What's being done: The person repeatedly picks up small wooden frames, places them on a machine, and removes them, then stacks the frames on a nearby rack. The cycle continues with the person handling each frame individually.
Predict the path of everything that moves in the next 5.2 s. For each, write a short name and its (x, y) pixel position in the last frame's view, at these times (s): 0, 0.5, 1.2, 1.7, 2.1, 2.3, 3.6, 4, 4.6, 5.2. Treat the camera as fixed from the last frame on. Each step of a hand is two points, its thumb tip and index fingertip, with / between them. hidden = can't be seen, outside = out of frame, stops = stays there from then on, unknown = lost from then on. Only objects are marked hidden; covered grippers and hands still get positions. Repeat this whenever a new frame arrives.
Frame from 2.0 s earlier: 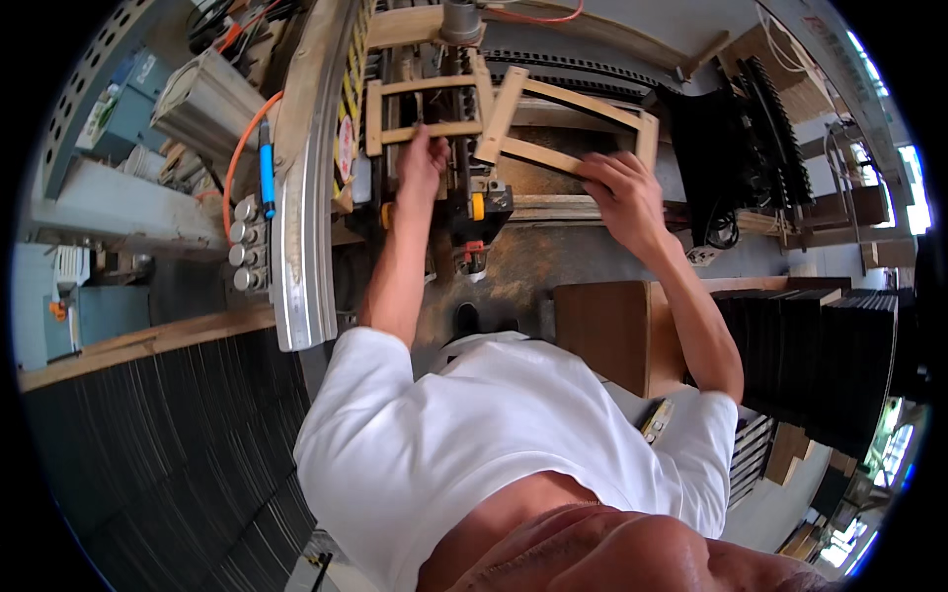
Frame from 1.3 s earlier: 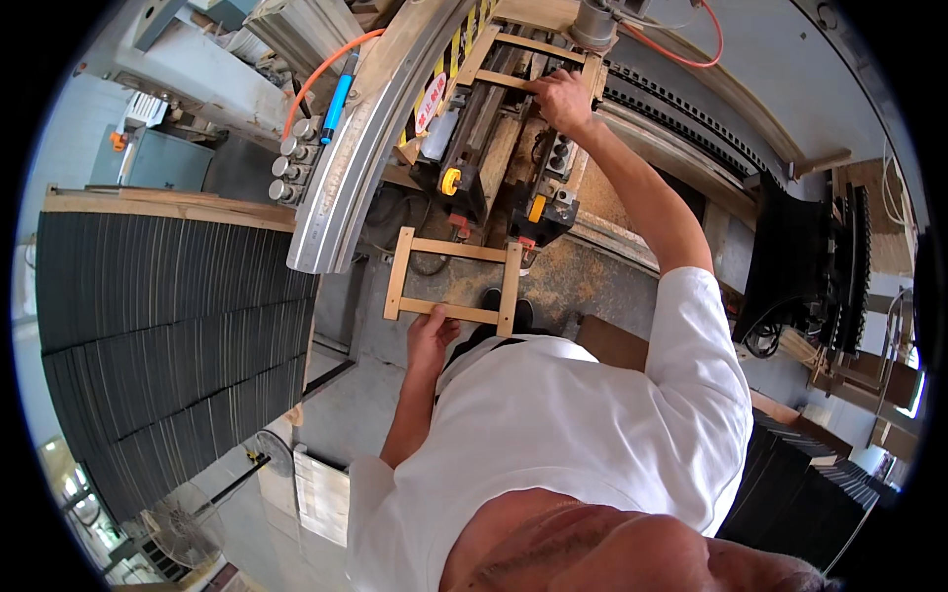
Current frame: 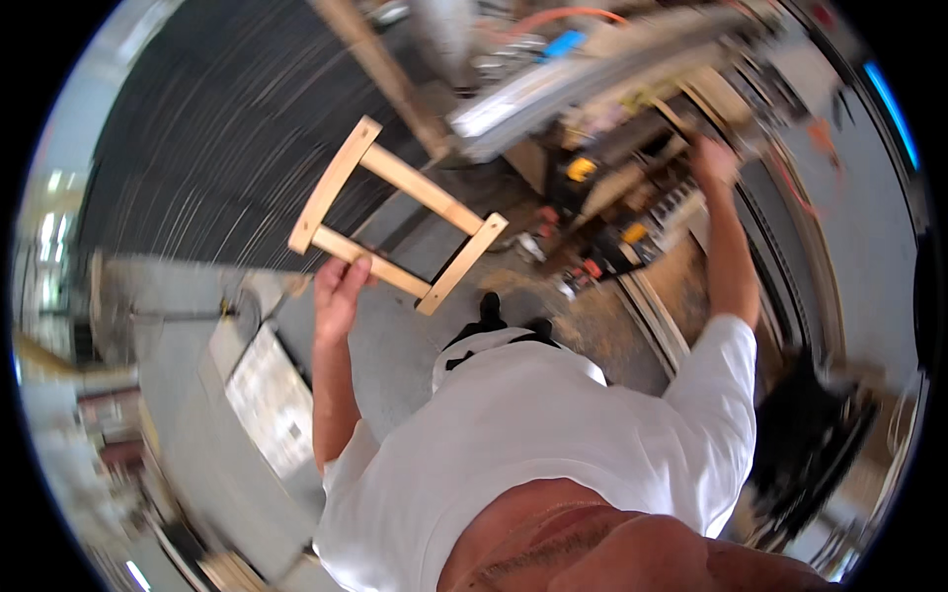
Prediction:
small light wooden frame: (396, 218) (75, 227) hidden hidden hidden hidden hidden hidden hidden hidden
small light wooden frame: (702, 115) (707, 134) (716, 137) (716, 137) (716, 137) (716, 137) (716, 137) (716, 137) hidden hidden
tall stack of black-edged frames: (769, 524) (769, 524) (769, 524) (769, 524) (769, 524) (769, 524) (663, 572) (664, 580) (682, 580) (682, 580)
left hand: (366, 260)/(373, 251) (63, 263)/(70, 250) (68, 212)/(84, 185) (87, 198)/(84, 190) (91, 177)/(89, 176) (80, 201)/(82, 194) (580, 520)/(591, 501) (582, 523)/(580, 504) (546, 511)/(553, 499) (680, 550)/(695, 538)
right hand: (698, 147)/(696, 139) (634, 144)/(644, 123) (510, 309)/(519, 296) (499, 366)/(507, 356) (472, 437)/(483, 427) (469, 455)/(482, 448) (603, 566)/(603, 556) (631, 559)/(638, 539) (617, 583)/(619, 576) outside

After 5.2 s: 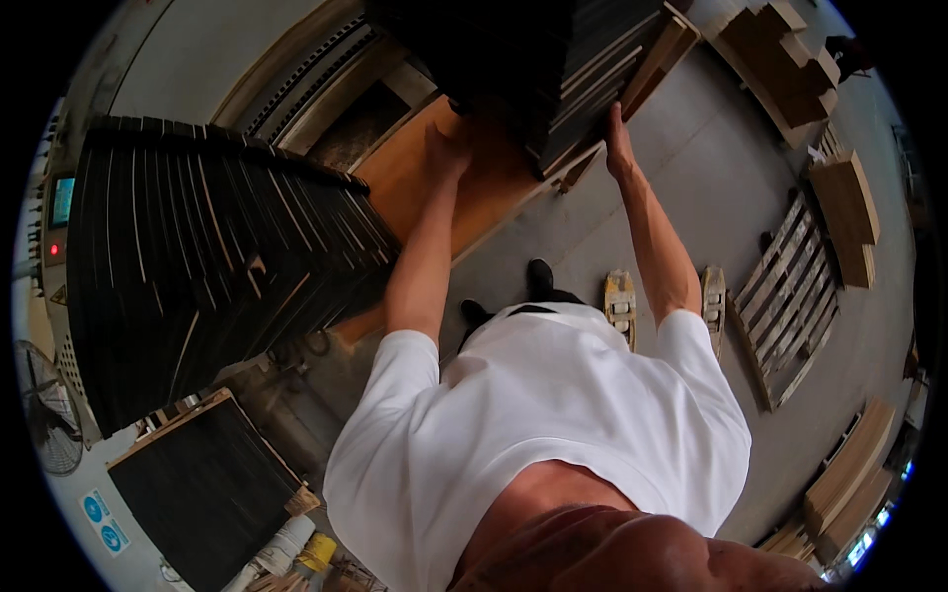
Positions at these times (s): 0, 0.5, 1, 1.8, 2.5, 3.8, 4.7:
tall stack of black-edged frames: (541, 67) (545, 65) (512, 87) (433, 117) (443, 81) (392, 122) (447, 128)
left hand: (461, 131)/(436, 118) (474, 109)/(465, 102) (436, 137)/(434, 132) (445, 227)/(443, 215) (474, 225)/(461, 232) (452, 260)/(447, 258) (376, 481)/(389, 474)
right hand: (617, 104)/(602, 104) (619, 107)/(604, 107) (583, 119)/(569, 120) (512, 114)/(500, 129) (491, 129)/(480, 145) (488, 156)/(480, 169) (359, 394)/(378, 383)

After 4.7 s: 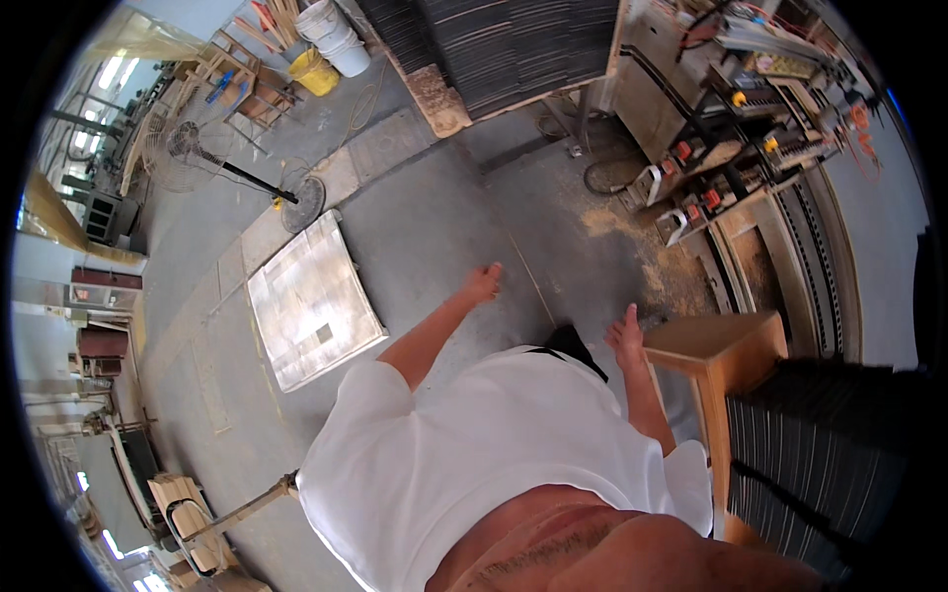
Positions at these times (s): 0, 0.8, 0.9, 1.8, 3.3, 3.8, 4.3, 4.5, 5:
tall stack of black-edged frames: hidden (497, 10) (497, 10) (490, 7) (642, 157) (623, 543) outside outside outside
left hand: (500, 262)/(499, 276) (375, 26)/(399, 40) (397, 6)/(419, 22) outside (534, 127)/(555, 157) (637, 458)/(627, 469) (675, 584)/(665, 584) (703, 581)/(692, 582) (759, 530)/(748, 538)
right hand: (632, 306)/(621, 315) (517, 56)/(517, 78) (510, 41)/(514, 65) (499, 3)/(493, 6) (504, 331)/(534, 282) (518, 559)/(552, 542) outside outside outside

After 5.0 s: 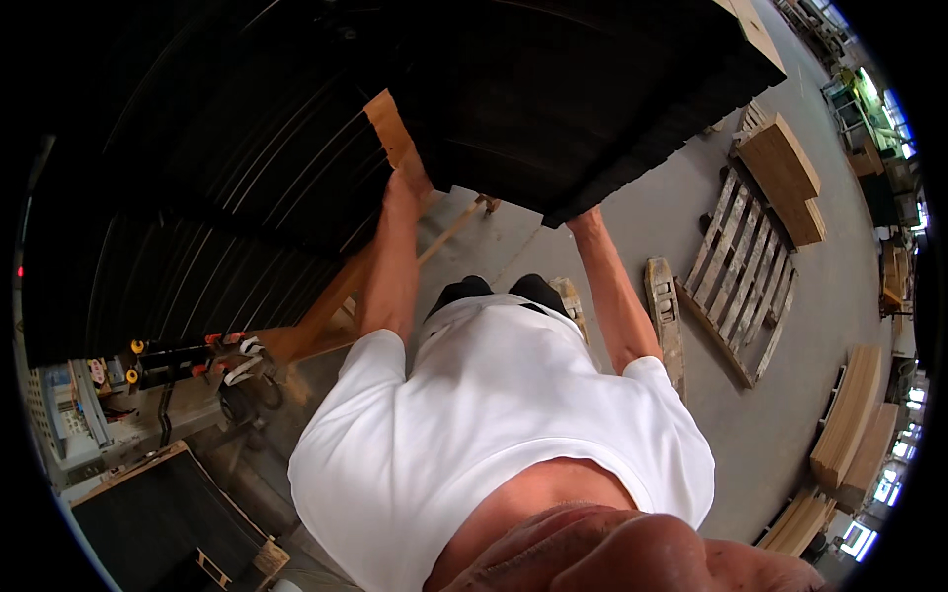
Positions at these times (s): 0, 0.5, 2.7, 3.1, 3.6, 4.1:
tall stack of black-edged frames: (563, 96) (506, 93) (381, 80) (394, 61) (420, 74) (463, 27)
left hand: (414, 127)/(444, 121) (420, 136)/(436, 135) (466, 183)/(440, 183) (459, 166)/(438, 168) (457, 161)/(437, 170) (460, 148)/(450, 146)
right hand: (585, 156)/(571, 136) (561, 131)/(546, 120) (501, 119)/(509, 112) (502, 126)/(511, 105) stops

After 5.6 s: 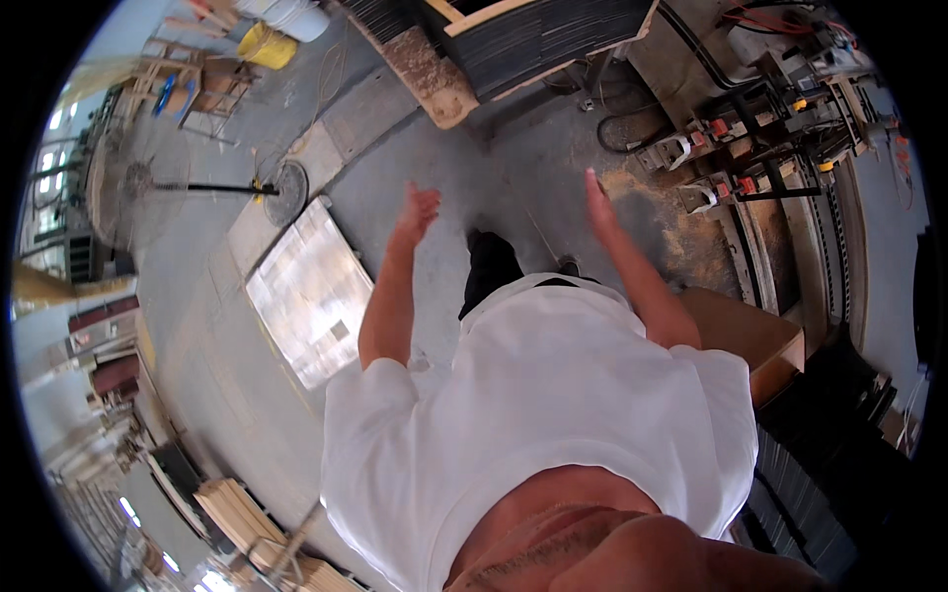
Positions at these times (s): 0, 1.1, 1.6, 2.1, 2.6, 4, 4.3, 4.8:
short stack of black-edged frames: (496, 33) (464, 19) (520, 194) (630, 544) outside outside (800, 589) (808, 584)
right hand: (590, 174)/(592, 175) (546, 103)/(537, 94) (583, 281)/(579, 246) (596, 522)/(610, 492) outside unknown

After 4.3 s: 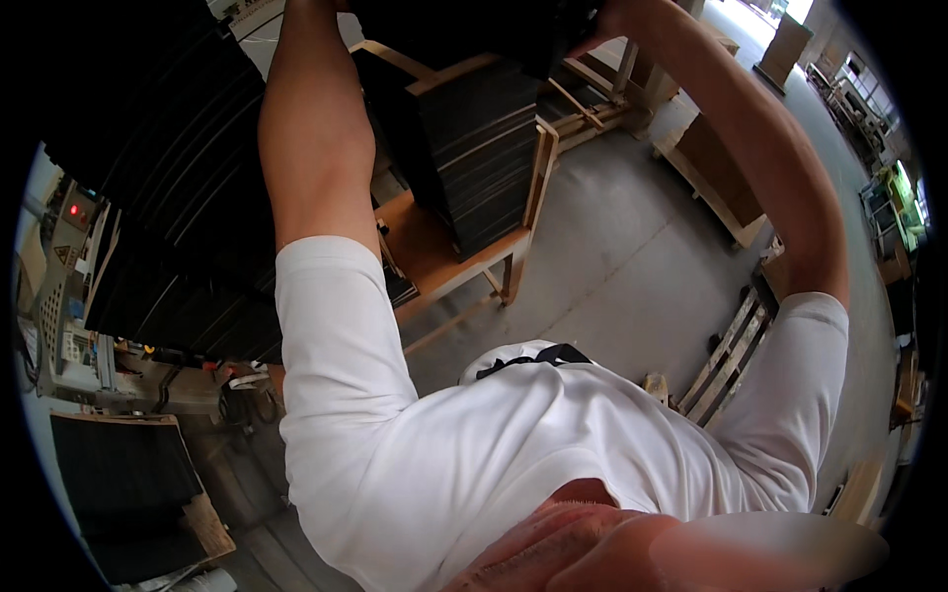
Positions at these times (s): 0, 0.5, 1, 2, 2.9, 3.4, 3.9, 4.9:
short stack of black-edged frames: (467, 27) (457, 19) (454, 39) (484, 30) outside (469, 15) (465, 6) (469, 44)
left hand: outside outside outside (501, 73)/(428, 48) (433, 65)/(396, 51) (447, 64)/(401, 49) (399, 16)/outside (316, 43)/(333, 40)
right hand: outside outside outside outside (513, 4)/(504, 10) (524, 7)/(519, 13) outside outside

